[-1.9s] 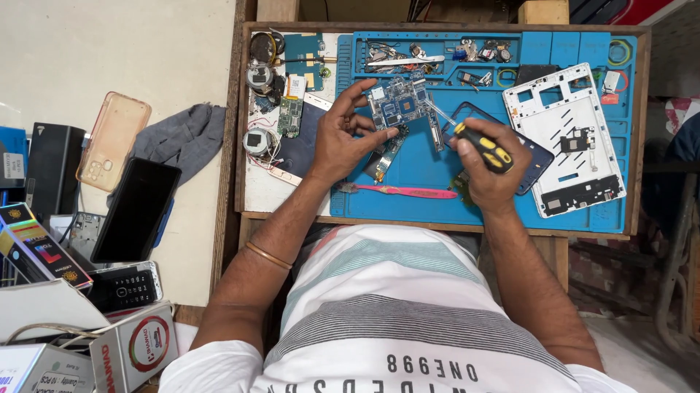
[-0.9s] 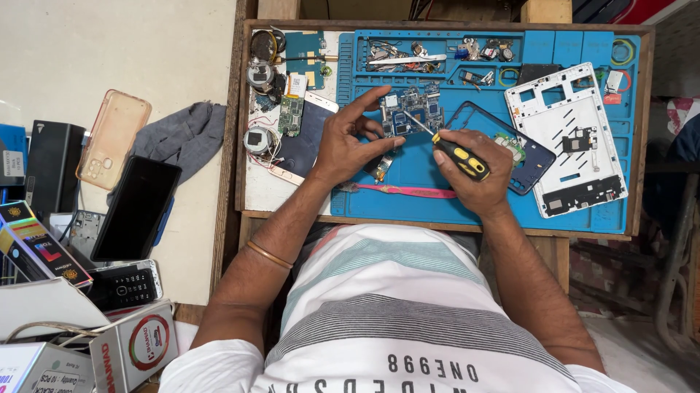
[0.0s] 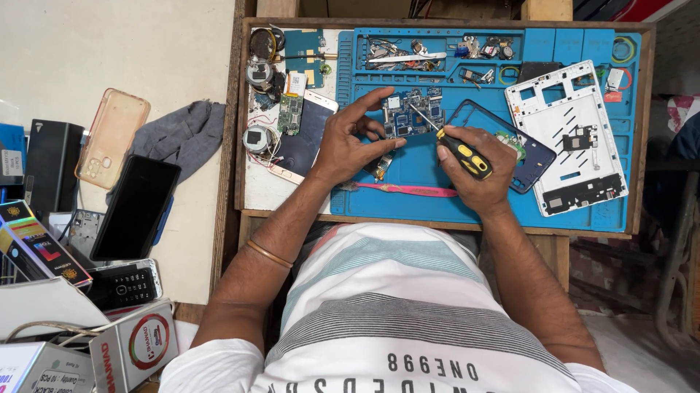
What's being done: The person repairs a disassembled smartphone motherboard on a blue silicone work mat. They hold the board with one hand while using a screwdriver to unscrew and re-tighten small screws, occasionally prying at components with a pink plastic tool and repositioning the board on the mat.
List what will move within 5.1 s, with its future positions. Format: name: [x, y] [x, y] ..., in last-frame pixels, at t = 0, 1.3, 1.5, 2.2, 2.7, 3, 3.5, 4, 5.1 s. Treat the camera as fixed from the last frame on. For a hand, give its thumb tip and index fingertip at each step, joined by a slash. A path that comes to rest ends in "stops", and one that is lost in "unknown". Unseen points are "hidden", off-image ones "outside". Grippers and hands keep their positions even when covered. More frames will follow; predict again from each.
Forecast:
blue smartphone motherboard: [415, 112] [426, 96] [422, 89] [429, 72] [434, 60] [434, 52] [441, 35] outside outside
yellow and black screwdriver: [462, 151] [462, 138] [469, 131] [475, 125] [470, 103] [467, 93] [477, 78] [537, 15] [606, 9]
left hand: [402, 147]/[392, 91] [411, 131]/[400, 73] [409, 126]/[396, 69] [418, 108]/[404, 49] [419, 98]/[408, 37] [421, 90]/[411, 29] [427, 74]/[416, 11] [439, 33]/outside [527, 22]/outside
right hand: [441, 150]/[449, 130] [443, 137]/[449, 116] [449, 131]/[454, 109] [454, 125]/[456, 105] [448, 105]/[454, 83] [445, 95]/[451, 69] [455, 77]/[458, 58] [516, 12]/outside [580, 9]/outside

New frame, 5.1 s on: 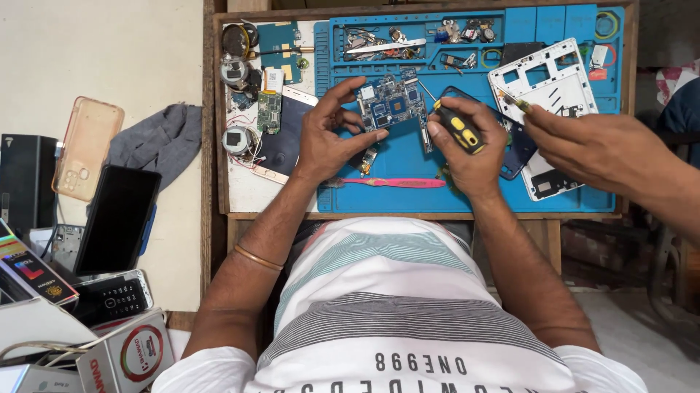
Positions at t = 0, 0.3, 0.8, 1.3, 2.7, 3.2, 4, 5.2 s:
blue smartphone motherboard: [393, 103] [389, 99] [318, 81] [252, 76] [305, 117] [308, 121] [314, 132] [295, 112]
yellow and black screwdriver: [457, 127] [454, 139] [419, 174] [394, 193] [370, 209] [369, 214] [383, 224] [482, 239]
left hand: [386, 131]/[365, 75] [384, 129]/[361, 72] [329, 113]/[283, 69] [270, 107]/[218, 76] [311, 145]/[270, 106] [315, 151]/[279, 112] [321, 160]/[281, 124] [302, 142]/[271, 111]
right hand: [432, 125]/[445, 102] [432, 137]/[443, 114] [399, 175]/[401, 159] [373, 193]/[374, 182] [350, 208]/[350, 198] [349, 214]/[350, 204] [360, 220]/[361, 206] [456, 243]/[472, 220]

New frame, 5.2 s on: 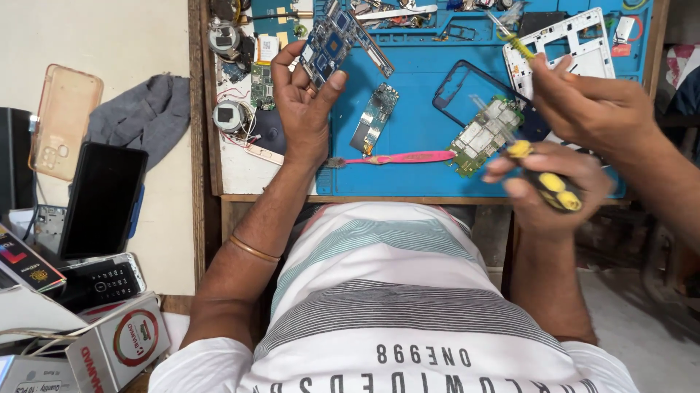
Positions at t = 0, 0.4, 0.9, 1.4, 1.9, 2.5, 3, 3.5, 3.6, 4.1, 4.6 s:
blue smartphone motherboard: [331, 44] [319, 45] [280, 36] [256, 27] [351, 62] [402, 112] [402, 117] [385, 99] [381, 97] [385, 102] [400, 116]
yellow and black screwdriver: [541, 176] [566, 181] [430, 166] [410, 117] [489, 128] [457, 165] [435, 171] [454, 159] [464, 153] [466, 146] [462, 138]
pink toothbrush: [392, 158] [392, 158] [392, 158] [361, 130] [362, 101] stops
left hand: [339, 77]/[303, 43] [329, 76]/[295, 43] [290, 69]/[257, 35] [267, 63]/[235, 30] [356, 96]/[307, 42] [399, 148]/[382, 84] [395, 148]/[379, 86] [384, 135]/[357, 78] [382, 132]/[351, 77] [382, 137]/[358, 81] [387, 151]/[371, 87]
right hand: [511, 181]/[530, 157] [526, 170]/[555, 161] [416, 169]/[417, 152] [409, 118]/[388, 104] [464, 119]/[478, 100] [435, 162]/[444, 139] [413, 170]/[416, 146] [431, 155]/[438, 131] [441, 149]/[450, 126] [448, 137]/[460, 113] [434, 141]/[445, 114]

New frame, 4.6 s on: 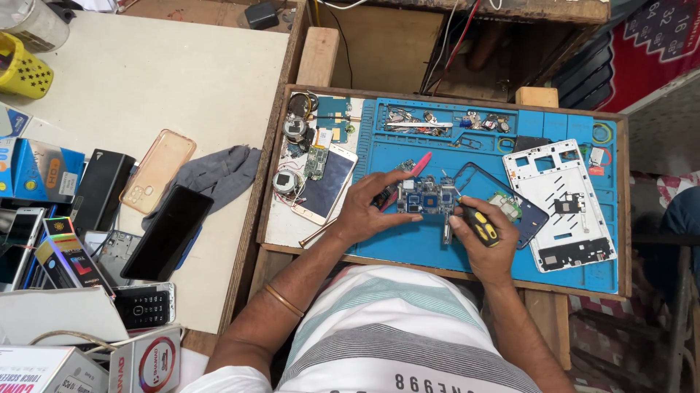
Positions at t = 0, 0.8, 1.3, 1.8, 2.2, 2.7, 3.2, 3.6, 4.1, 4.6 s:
blue smartphone motherboard: [428, 198] [428, 199] [430, 198] [431, 199] [431, 199] [433, 197] [429, 202] [420, 191] [417, 190] [441, 211]
yellow and black screwdriver: [476, 221] [475, 222] [477, 222] [478, 223] [477, 223] [479, 221] [479, 221] [497, 230] [503, 219] [486, 222]
left hand: [416, 223]/[409, 174] [401, 196]/[409, 174] [400, 199]/[410, 176] [401, 198]/[408, 178] [400, 198]/[407, 176] [411, 225]/[411, 169] [416, 230]/[416, 176] [411, 217]/[405, 170] [408, 216]/[402, 171] [426, 238]/[429, 185]
right hand: [453, 221]/[463, 201] [451, 222]/[461, 206] [452, 220]/[464, 205] [452, 221]/[464, 205] [452, 221]/[464, 205] [454, 220]/[466, 205] [452, 223]/[462, 206] [482, 223]/[483, 209] [485, 208]/[491, 198] [462, 220]/[472, 206]

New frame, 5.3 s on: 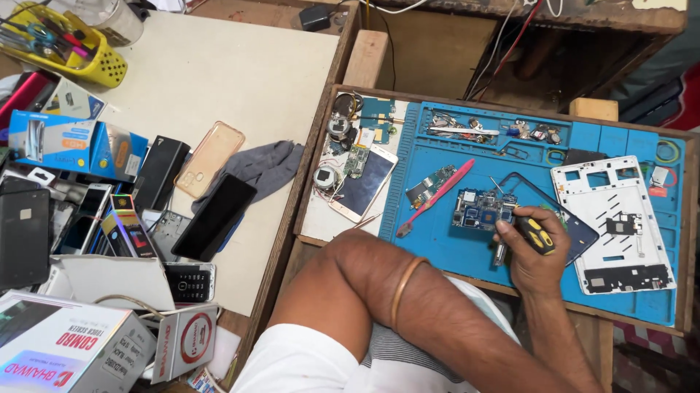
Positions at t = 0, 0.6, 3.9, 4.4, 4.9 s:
blue smartphone motherboard: [485, 212] [484, 211] [492, 206] [498, 207] [485, 214]
right hand: [501, 225]/[515, 213] [503, 224]/[517, 213] [508, 228]/[521, 214] [515, 226]/[530, 213] [502, 229]/[513, 215]

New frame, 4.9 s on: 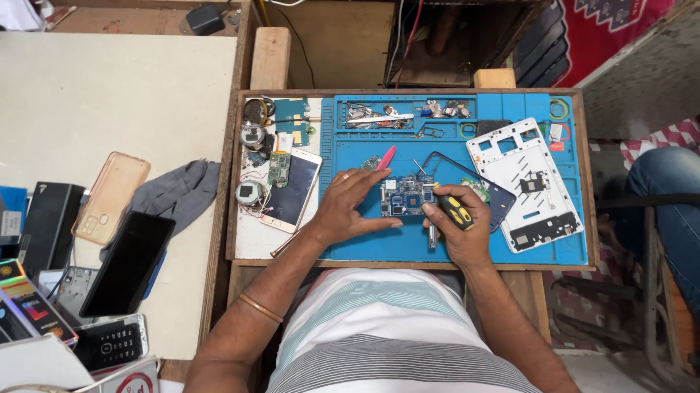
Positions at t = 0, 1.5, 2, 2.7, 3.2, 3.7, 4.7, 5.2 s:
blue smartphone motherboard: [409, 198] [400, 181] [397, 179] [395, 178] [397, 180] stops
yellow and black screwdriver: [453, 207] [448, 221] [469, 209] [477, 204] [468, 212] [461, 206] [448, 210] [447, 210]
left hand: [394, 231]/[386, 173] [393, 212]/[379, 159] [390, 209]/[376, 159] [388, 209]/[374, 158] [389, 211]/[376, 159] [389, 212]/[375, 159] [366, 177]/[374, 165] [366, 178]/[369, 153]
right hand: [427, 208]/[435, 193] [431, 218]/[429, 197] [452, 205]/[449, 188] [460, 196]/[465, 179] [450, 206]/[450, 188] [440, 200]/[445, 183] [424, 208]/[429, 189] [422, 209]/[427, 189]

